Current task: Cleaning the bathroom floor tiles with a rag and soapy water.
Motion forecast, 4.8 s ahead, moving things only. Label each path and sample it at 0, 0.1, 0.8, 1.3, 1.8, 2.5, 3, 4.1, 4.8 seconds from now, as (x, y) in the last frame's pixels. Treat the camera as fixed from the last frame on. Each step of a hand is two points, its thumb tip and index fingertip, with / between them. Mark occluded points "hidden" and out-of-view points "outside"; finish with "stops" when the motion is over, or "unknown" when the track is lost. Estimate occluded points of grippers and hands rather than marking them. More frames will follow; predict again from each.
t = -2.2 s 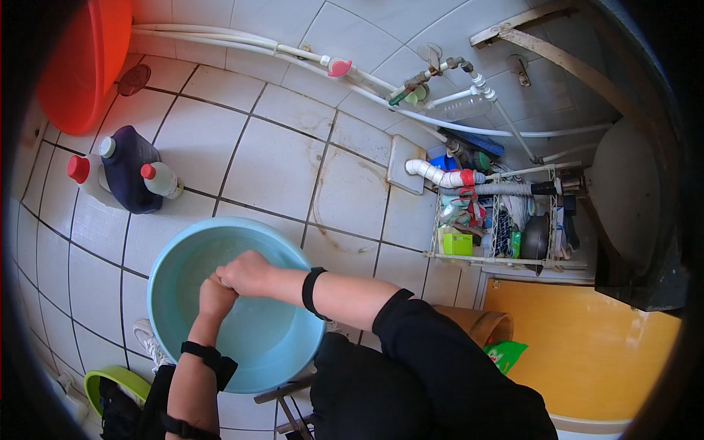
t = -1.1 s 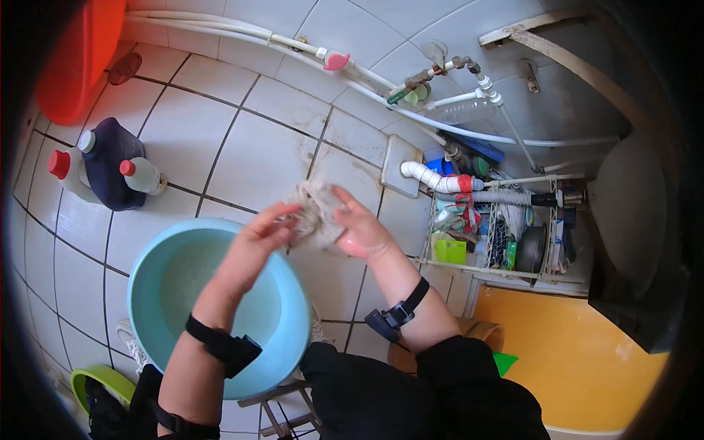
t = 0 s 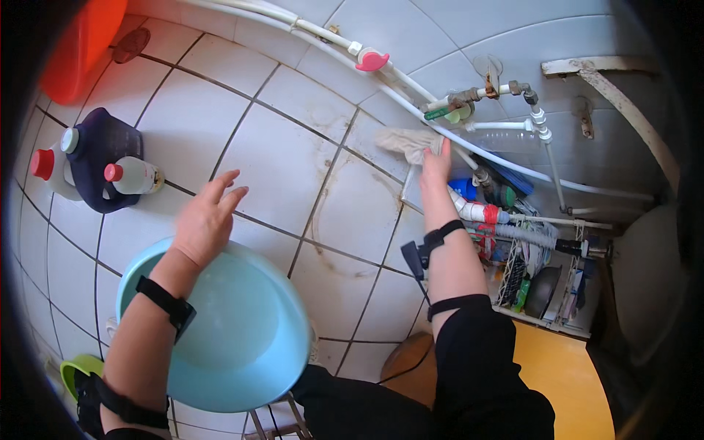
beige cloth rag: (409, 143) (404, 151) (364, 104) (373, 92) (360, 102) (408, 188) (399, 154) (323, 154) (297, 125)
left hand: (220, 210)/(241, 192) (220, 217)/(235, 198) (217, 228)/(220, 212) (215, 232)/(218, 215) (214, 234)/(216, 218) (223, 227)/(231, 208) (224, 225)/(226, 203) (237, 209)/(232, 200) (233, 210)/(226, 206)
right hand: (426, 145)/(444, 132) (417, 152)/(430, 135) (390, 97)/(392, 84) (389, 83)/(391, 68) (371, 98)/(365, 81) (414, 169)/(425, 159) (385, 152)/(395, 141) (323, 172)/(309, 155) (300, 143)/(290, 126)

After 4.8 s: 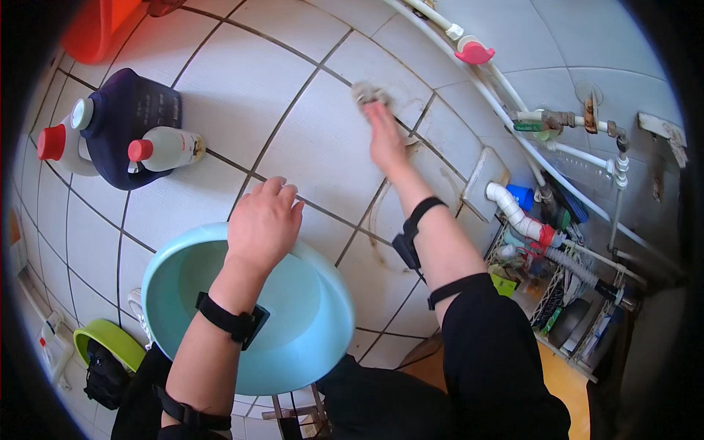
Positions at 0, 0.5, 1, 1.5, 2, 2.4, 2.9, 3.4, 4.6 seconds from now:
beige cloth rag: (374, 104) (336, 215) (336, 204) (402, 216) (396, 262) (404, 248) (425, 275) (330, 262) (377, 233)
left hand: (296, 202)/(287, 195) (283, 211)/(272, 216) (237, 199)/(228, 208) (204, 183)/(197, 189) (221, 252)/(215, 248) (236, 288)/(216, 253) (246, 292)/(230, 254) (233, 289)/(216, 257) (234, 285)/(221, 256)
right hand: (374, 125)/(366, 104) (348, 202)/(335, 192) (302, 230)/(282, 217) (400, 220)/(401, 198) (397, 275)/(391, 264) (389, 255)/(400, 244) (416, 280)/(422, 269) (335, 271)/(327, 258) (370, 247)/(368, 238)

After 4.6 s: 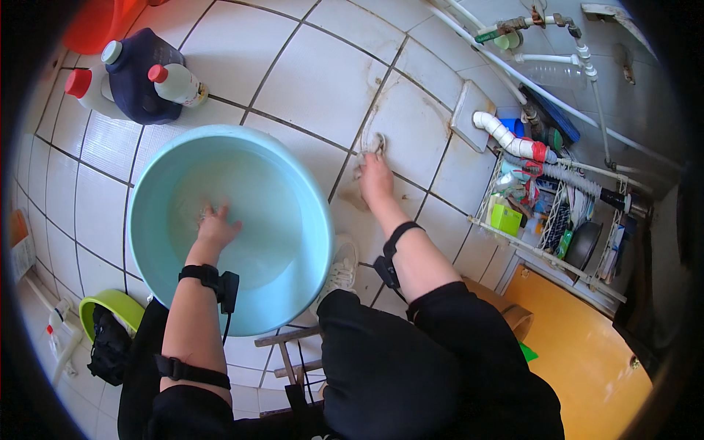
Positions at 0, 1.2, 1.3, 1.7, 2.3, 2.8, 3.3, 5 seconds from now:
beige cloth rag: (370, 156) (360, 172) (369, 177) (330, 367) (80, 295) (73, 276) (61, 360) (58, 214)
left hand: (235, 223)/(223, 198) (219, 204)/(214, 187) (214, 199)/(212, 183) (184, 259)/(163, 171) (29, 246)/(41, 279) unknown
right hand: (365, 170)/(362, 163) (368, 167)/(362, 151) (388, 173)/(379, 160) (407, 350)/(348, 329) unknown

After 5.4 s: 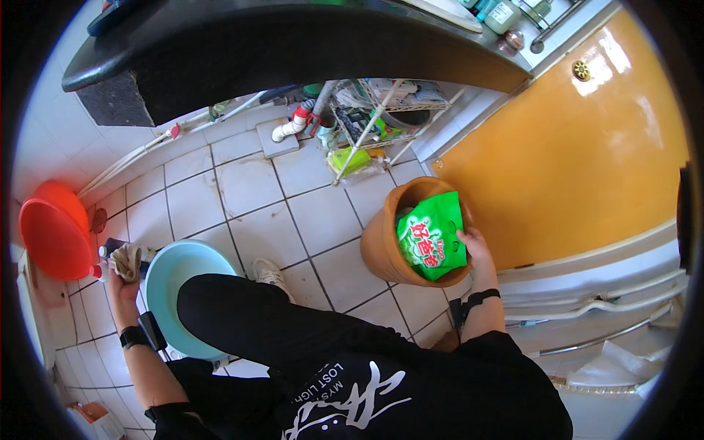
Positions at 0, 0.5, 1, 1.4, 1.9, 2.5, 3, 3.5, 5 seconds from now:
green detergent bag: (431, 236) (433, 230) (421, 207) (307, 196) (266, 204) (281, 173) (278, 175) (271, 197) (267, 184)
left hand: (109, 250)/(119, 244) (105, 255)/(114, 247) (103, 253)/(113, 244) (100, 257)/(111, 249) (114, 257)/(127, 255) (114, 262)/(124, 261) (114, 258)/(124, 259) (107, 252)/(117, 252) (106, 251)/(116, 251)
right hand: (458, 230)/(463, 226) (458, 214)/(454, 212) (491, 154)/(484, 153) (365, 148)/(367, 148) (300, 183)/(301, 179) (287, 188)/(290, 179) (288, 186)/(300, 186) (276, 198)/(285, 194) (268, 195)/(280, 194)

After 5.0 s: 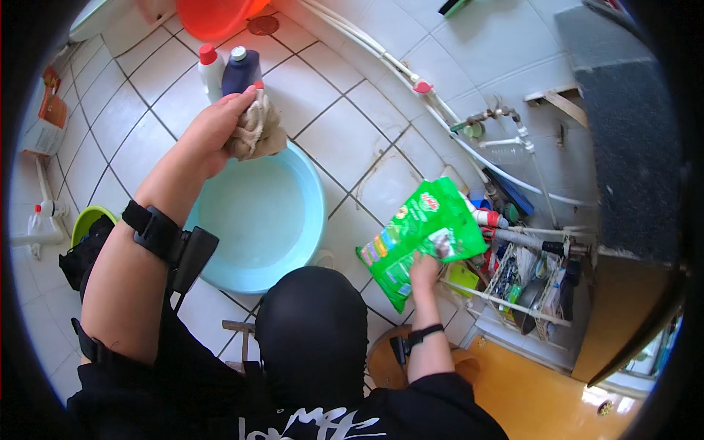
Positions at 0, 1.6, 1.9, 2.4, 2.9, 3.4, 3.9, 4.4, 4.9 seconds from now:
beige cloth rag: (256, 128) (248, 135) (261, 138) (248, 144) (295, 129) (416, 247) (467, 336) (432, 327) (428, 321)
green detergent bag: (421, 240) (401, 272) (412, 276) (412, 274) (414, 273) (472, 334) outside (483, 439) (467, 413)
left hand: (251, 83)/(261, 100) (240, 87)/(256, 103) (251, 92)/(269, 109) (236, 99)/(255, 116) (288, 85)/(312, 108) (439, 180)/(448, 208) (491, 307)/(490, 317) (448, 301)/(451, 311) (445, 294)/(446, 306)
right hand: (412, 249)/(418, 258) (401, 299)/(407, 295) (441, 281)/(442, 285) (444, 288)/(443, 287) (449, 276)/(448, 279) (504, 332)/(495, 332) outside outside (494, 421)/(487, 424)

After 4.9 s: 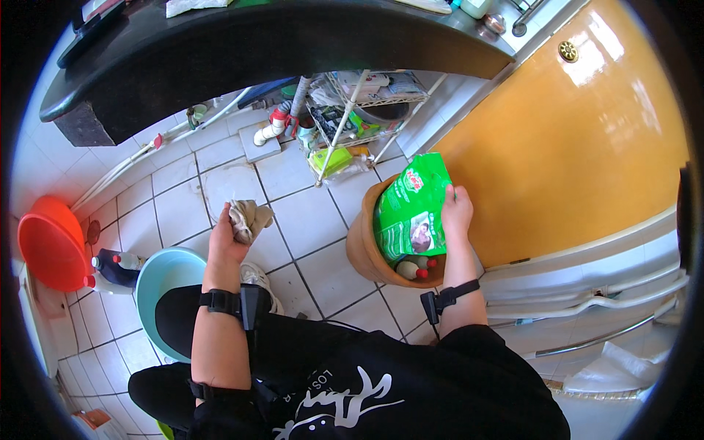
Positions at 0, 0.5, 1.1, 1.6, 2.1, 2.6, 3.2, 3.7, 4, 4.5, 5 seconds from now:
beige cloth rag: (249, 220) (251, 222) (249, 220) (250, 217) (241, 225) (235, 225) (241, 224) (166, 190) (128, 229) (165, 281) (169, 289)
green detergent bag: (414, 212) (412, 221) (414, 231) (405, 235) (408, 236) (403, 237) (408, 234) hidden hidden hidden hidden
left hand: (226, 201)/(244, 201) (226, 203)/(244, 203) (225, 201)/(243, 201) (229, 199)/(245, 199) (216, 207)/(235, 206) (210, 209)/(227, 207) (215, 208)/(232, 206) (127, 181)/(154, 173) (87, 254)/(103, 243) (158, 288)/(162, 286) (161, 296)/(166, 299)
right hand: (446, 185)/(450, 195) (376, 226)/(372, 207) (391, 223)/(402, 199) (384, 234)/(401, 212) (386, 247)/(402, 221) (387, 256)/(402, 241) (390, 238)/(404, 246) (175, 199)/(167, 174) (139, 226)/(124, 216) (165, 278)/(162, 276) (172, 286)/(167, 285)

